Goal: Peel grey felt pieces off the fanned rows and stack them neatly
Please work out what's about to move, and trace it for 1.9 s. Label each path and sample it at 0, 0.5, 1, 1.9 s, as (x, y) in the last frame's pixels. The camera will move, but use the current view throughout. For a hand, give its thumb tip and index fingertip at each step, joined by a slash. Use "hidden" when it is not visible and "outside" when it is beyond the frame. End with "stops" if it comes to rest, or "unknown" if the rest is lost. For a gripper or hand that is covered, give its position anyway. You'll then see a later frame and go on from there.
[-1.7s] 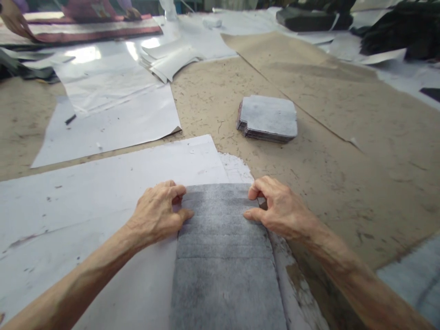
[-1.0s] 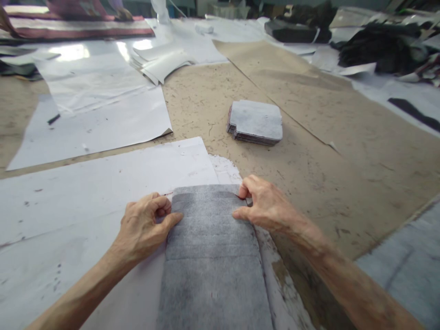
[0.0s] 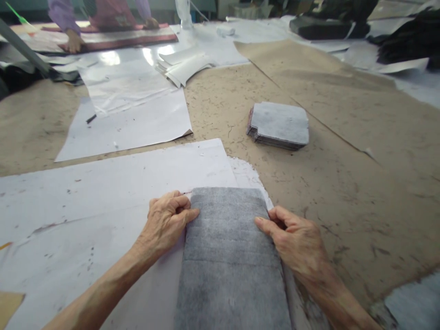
fanned bunch of grey felt pieces: (230, 258) (230, 263) (233, 285) (229, 283)
left hand: (195, 208)/(181, 219) (199, 224)/(187, 197) (220, 298)/(203, 239) (197, 212)/(192, 189)
right hand: (258, 217)/(269, 229) (261, 228)/(276, 205) (243, 297)/(262, 246) (264, 215)/(264, 199)

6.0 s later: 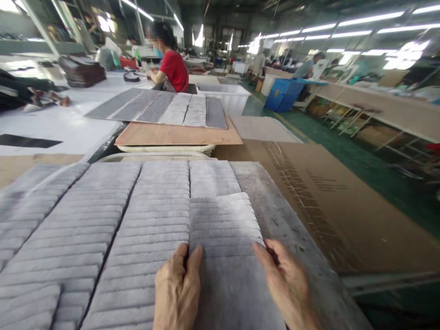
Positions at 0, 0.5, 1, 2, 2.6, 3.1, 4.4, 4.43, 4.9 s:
fanned bunch of grey felt pieces: (228, 264) (227, 238) (225, 235) (225, 236) (225, 238) (226, 243) stops
left hand: (199, 246)/(196, 264) (199, 223)/(199, 235) (193, 227)/(198, 229) (193, 227)/(194, 233) (195, 226)/(195, 233) (195, 249)/(194, 237) (248, 279)/(220, 247) (248, 279)/(221, 248) (231, 282)/(222, 248)
right hand: (256, 242)/(259, 252) (250, 218)/(250, 228) (246, 219)/(248, 229) (246, 221)/(250, 231) (246, 221)/(251, 233) (244, 223)/(251, 230) (243, 222)/(251, 230) (244, 222)/(251, 229) (232, 258)/(230, 228)

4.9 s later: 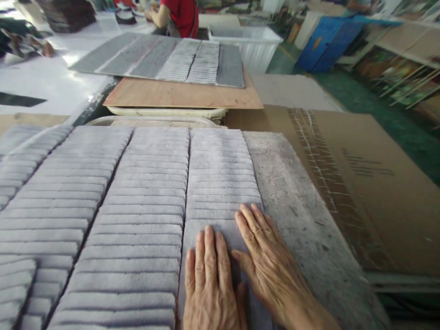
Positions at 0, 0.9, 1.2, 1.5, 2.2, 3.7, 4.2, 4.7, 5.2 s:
fanned bunch of grey felt pieces: (225, 231) (229, 231) (229, 231) (228, 230) (229, 237) (219, 248) (230, 246) (236, 242) (230, 235)
left hand: (229, 275)/(222, 238) (191, 215)/(182, 228) (188, 213)/(183, 228) (188, 215)/(184, 229) (187, 216)/(186, 222) (200, 234)/(205, 229) (195, 288)/(213, 261) (201, 258)/(208, 240) (197, 230)/(194, 222)
right hand: (233, 250)/(235, 215) (257, 220)/(280, 237) (256, 219)/(280, 235) (258, 219)/(281, 234) (257, 221)/(278, 237) (233, 267)/(220, 250) (264, 292)/(248, 269) (274, 275)/(265, 264) (257, 230)/(264, 228)

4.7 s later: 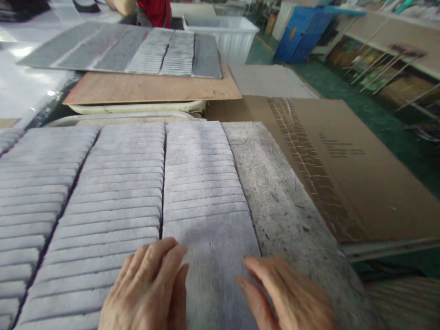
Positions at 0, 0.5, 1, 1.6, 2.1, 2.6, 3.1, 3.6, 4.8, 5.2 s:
fanned bunch of grey felt pieces: (210, 237) (207, 230) (207, 229) (207, 230) (207, 236) (204, 240) (204, 240) (204, 240) (206, 228) (206, 228)
left hand: (179, 258)/(185, 238) (176, 229)/(172, 221) (171, 222)/(162, 238) (170, 223)/(164, 229) (219, 283)/(196, 224) (220, 281)/(197, 224) (211, 256)/(188, 209) (200, 250)/(179, 207) (172, 189)/(164, 203) (172, 190)/(164, 202)
right hand: (253, 264)/(245, 254) (238, 221)/(246, 218) (245, 215)/(255, 230) (243, 217)/(253, 231) (224, 261)/(230, 216) (223, 262)/(226, 218) (214, 242)/(216, 205) (192, 222)/(196, 188) (236, 191)/(246, 204) (237, 193)/(248, 205)

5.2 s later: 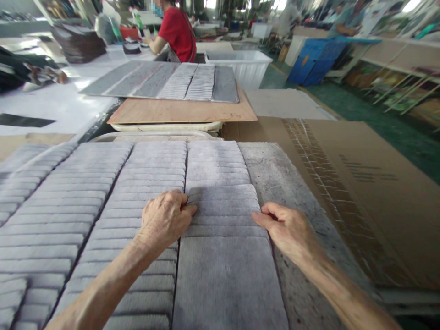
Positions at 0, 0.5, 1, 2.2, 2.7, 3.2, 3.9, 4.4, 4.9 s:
fanned bunch of grey felt pieces: (223, 246) (225, 248) (222, 255) (220, 252) (223, 257) (224, 263) (226, 266) (224, 255) (226, 250)
left hand: (191, 204)/(184, 215) (191, 204)/(185, 215) (228, 288)/(211, 229) (200, 277)/(206, 230) (190, 267)/(208, 230) (186, 276)/(194, 240) (187, 272)/(190, 260) (189, 247)/(184, 256) (185, 245)/(186, 233)
right hand: (253, 212)/(265, 226) (252, 211)/(258, 223) (234, 282)/(231, 235) outside outside (256, 317)/(248, 296) (255, 271)/(259, 253) (266, 245)/(267, 256) (267, 244)/(267, 236)

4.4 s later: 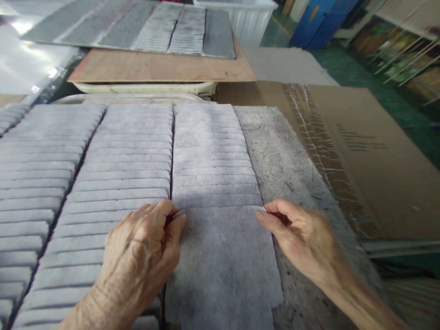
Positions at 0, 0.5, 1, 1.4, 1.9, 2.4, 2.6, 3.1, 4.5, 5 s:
fanned bunch of grey felt pieces: (219, 222) (220, 217) (220, 219) (221, 218) (220, 219) (219, 219) (221, 220) (219, 221) (226, 187) hidden
left hand: (180, 216)/(176, 225) (175, 215)/(176, 202) (178, 211)/(174, 210) (176, 210)/(164, 223) (176, 210)/(167, 223) (180, 204)/(180, 188) (180, 202)/(170, 207) (178, 198)/(169, 207) unknown
right hand: (263, 210)/(263, 221) (264, 209)/(264, 201) (258, 208)/(264, 204) (257, 205)/(269, 219) (256, 204)/(264, 216) (253, 206)/(250, 185) (253, 201)/(275, 213) (256, 196)/(275, 214) unknown

